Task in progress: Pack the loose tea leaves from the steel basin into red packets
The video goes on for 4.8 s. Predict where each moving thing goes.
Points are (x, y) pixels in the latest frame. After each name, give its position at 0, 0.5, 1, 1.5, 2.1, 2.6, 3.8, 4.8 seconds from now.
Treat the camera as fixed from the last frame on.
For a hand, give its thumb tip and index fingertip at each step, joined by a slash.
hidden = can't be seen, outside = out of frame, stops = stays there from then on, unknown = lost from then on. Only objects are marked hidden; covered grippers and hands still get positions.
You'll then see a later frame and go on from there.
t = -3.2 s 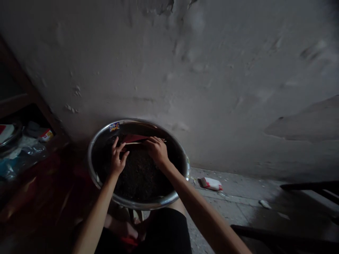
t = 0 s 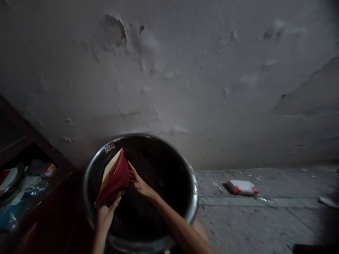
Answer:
red tea packet with gold label: (114, 180) (121, 177) (118, 185) (116, 170) (115, 173) (121, 174) hidden (119, 171)
left hand: (118, 195)/(113, 188) (114, 199)/(115, 190) (113, 199)/(115, 188) (111, 195)/(113, 207) (111, 197)/(113, 206) (113, 199)/(114, 204) unknown
right hand: (135, 185)/(125, 163) (137, 156)/(134, 152) unknown

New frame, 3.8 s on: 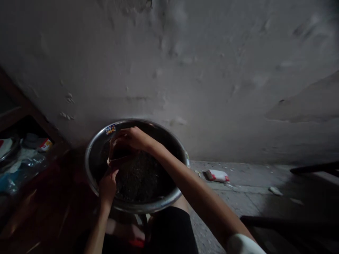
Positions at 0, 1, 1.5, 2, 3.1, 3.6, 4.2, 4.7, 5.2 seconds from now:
red tea packet with gold label: hidden (121, 151) (123, 152) (125, 152) (118, 148) (109, 134) (125, 146) (122, 143) (120, 144)
right hand: (119, 140)/(114, 140) (144, 159)/(152, 154) (145, 167)/(150, 161) (143, 157)/(146, 152) (132, 135)/(127, 133) unknown

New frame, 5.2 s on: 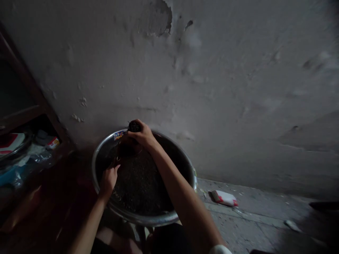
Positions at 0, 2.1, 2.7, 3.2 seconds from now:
right hand: (127, 132)/(129, 125) (118, 139)/(122, 136) (130, 192)/(140, 177) (140, 194)/(137, 178)

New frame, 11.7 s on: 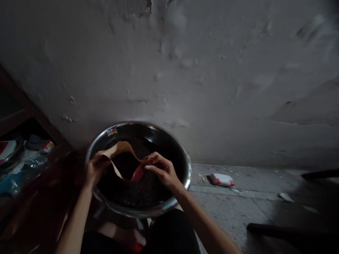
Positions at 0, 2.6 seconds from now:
red tea packet with gold label: (124, 162) (131, 202)
left hand: (109, 159)/(108, 157) (84, 216)/(88, 231)
right hand: (146, 166)/(152, 167) (160, 200)/(161, 200)

